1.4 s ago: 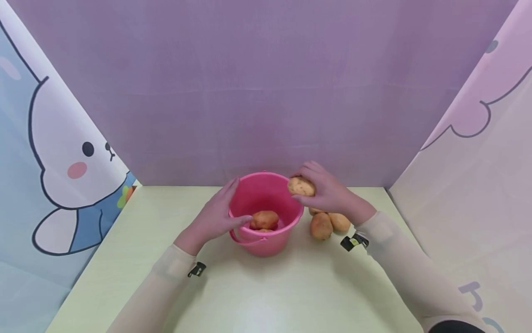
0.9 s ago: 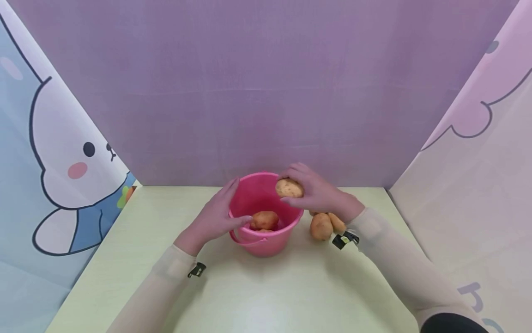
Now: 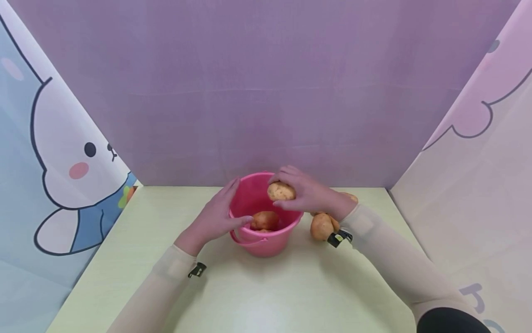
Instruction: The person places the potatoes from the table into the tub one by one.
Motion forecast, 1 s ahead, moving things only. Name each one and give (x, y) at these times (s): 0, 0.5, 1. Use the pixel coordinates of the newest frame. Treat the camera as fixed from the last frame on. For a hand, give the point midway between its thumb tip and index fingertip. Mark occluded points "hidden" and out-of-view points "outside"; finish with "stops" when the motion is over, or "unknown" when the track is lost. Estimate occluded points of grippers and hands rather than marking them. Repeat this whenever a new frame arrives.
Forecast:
speckled yellow potato: (281, 191) (281, 197) (279, 216)

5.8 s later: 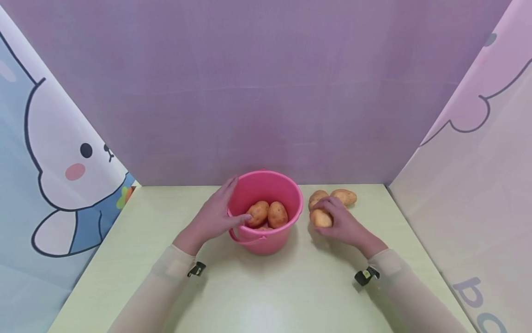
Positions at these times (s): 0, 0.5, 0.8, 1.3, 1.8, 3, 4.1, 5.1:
plump yellow potato: (321, 218) (323, 211) (324, 204) (324, 194) (319, 189) (289, 188) (265, 192) (255, 197)
right hand: (312, 220) (314, 212) (315, 207) (314, 199) (310, 192) (278, 193) (256, 199) (244, 206)

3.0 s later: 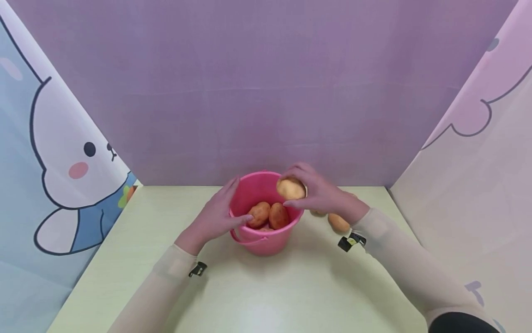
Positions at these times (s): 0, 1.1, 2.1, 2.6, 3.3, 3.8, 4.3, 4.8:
plump yellow potato: (291, 189) (267, 193) (257, 198) (255, 200) (247, 219) stops
right hand: (280, 194) (258, 200) (246, 207) (244, 209) (246, 209) (260, 204) (287, 194) (310, 196)

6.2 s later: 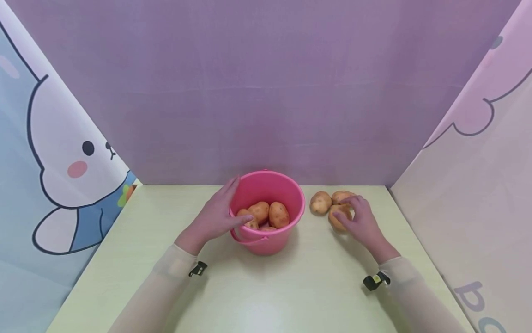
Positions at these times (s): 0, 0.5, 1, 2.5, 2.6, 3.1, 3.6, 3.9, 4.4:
oblong yellow potato: (339, 217) (339, 217) (338, 216) (338, 217) (338, 217) (340, 214) (340, 210) (339, 207) (337, 205)

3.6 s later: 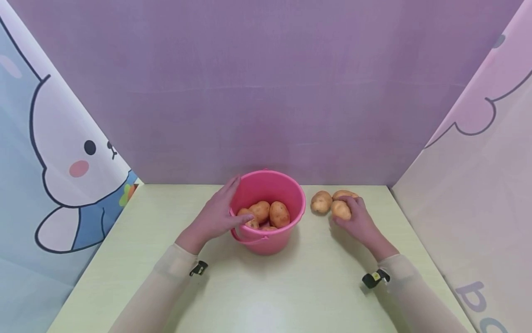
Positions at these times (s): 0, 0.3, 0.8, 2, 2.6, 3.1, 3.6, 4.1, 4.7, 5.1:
oblong yellow potato: (341, 210) (340, 207) (338, 205) (332, 198) (329, 194) (326, 190) (323, 186) (315, 184) (303, 183) (294, 184)
right hand: (335, 208) (334, 207) (331, 204) (323, 196) (321, 193) (317, 189) (313, 185) (305, 183) (293, 184) (285, 185)

